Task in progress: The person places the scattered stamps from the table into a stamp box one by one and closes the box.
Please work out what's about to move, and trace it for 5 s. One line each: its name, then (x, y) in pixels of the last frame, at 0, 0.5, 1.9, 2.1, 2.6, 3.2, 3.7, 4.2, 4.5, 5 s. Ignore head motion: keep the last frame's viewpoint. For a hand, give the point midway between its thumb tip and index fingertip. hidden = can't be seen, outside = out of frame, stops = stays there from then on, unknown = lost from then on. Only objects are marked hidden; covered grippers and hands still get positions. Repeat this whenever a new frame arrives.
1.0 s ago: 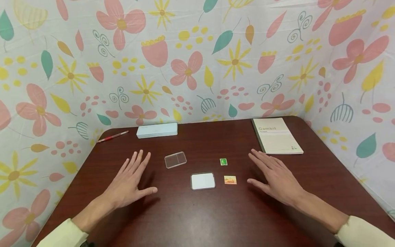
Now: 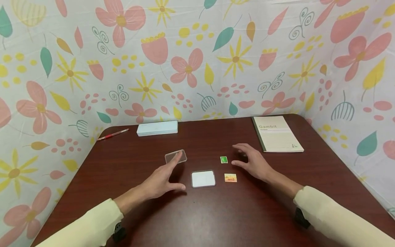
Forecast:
left hand: (190, 169) (201, 175) (204, 177) (204, 177) unknown
right hand: (239, 154) (230, 158) (231, 161) (231, 160) (231, 159) (231, 159) (230, 159) (230, 159) (229, 160) (226, 161)

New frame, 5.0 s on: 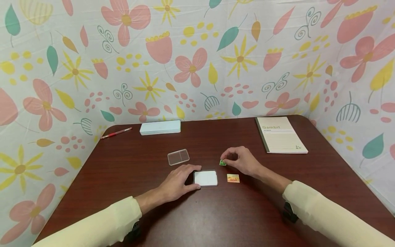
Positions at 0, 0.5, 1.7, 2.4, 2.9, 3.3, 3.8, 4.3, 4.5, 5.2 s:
small green stamp: (223, 163) (219, 166) (212, 181) stops
right hand: (229, 162) (224, 165) (218, 179) (218, 176) (218, 175) (218, 175) (218, 175) (218, 172) (219, 170) (233, 168)

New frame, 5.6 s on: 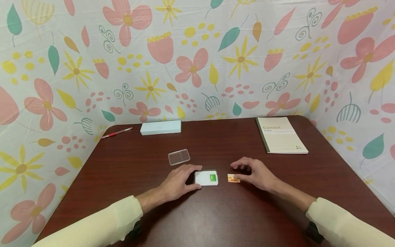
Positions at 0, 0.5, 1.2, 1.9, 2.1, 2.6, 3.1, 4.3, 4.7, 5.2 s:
orange and yellow stamp: (234, 178) (234, 178) (233, 178) (234, 178) (234, 177) (235, 177) (235, 176) (233, 174) (230, 172) (223, 172)
right hand: (239, 172) (243, 177) (243, 178) (244, 178) (244, 177) (243, 177) (243, 177) (242, 174) (238, 173) (231, 173)

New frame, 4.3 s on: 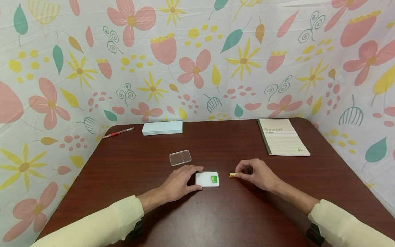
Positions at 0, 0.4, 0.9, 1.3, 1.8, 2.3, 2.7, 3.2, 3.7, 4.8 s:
orange and yellow stamp: (235, 175) (232, 174) (224, 173) (216, 173) (205, 177) stops
right hand: (243, 176) (240, 174) (232, 174) (223, 173) (213, 177) (210, 179) (210, 179) (210, 177) (210, 178) (211, 173)

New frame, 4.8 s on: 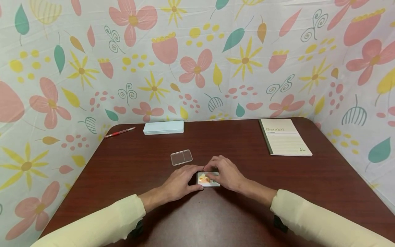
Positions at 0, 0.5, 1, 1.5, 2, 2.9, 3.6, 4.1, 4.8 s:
left hand: (210, 178) (210, 177) (205, 165) (188, 155) (184, 157) (183, 158) (183, 158) (184, 158) (190, 155)
right hand: (212, 173) (213, 162) (209, 153) (201, 154) (197, 156) (194, 155) (195, 155) (195, 156) (201, 153)

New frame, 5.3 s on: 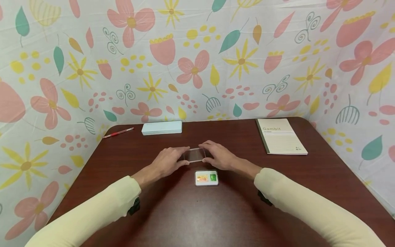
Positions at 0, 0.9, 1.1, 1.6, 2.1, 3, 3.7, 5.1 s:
clear plastic box lid: (195, 155) (204, 163) (205, 165) (206, 173) (206, 178) stops
left hand: (196, 155) (204, 164) (205, 167) (207, 172) (208, 177) stops
right hand: (207, 153) (216, 163) (216, 165) (219, 171) (219, 176) stops

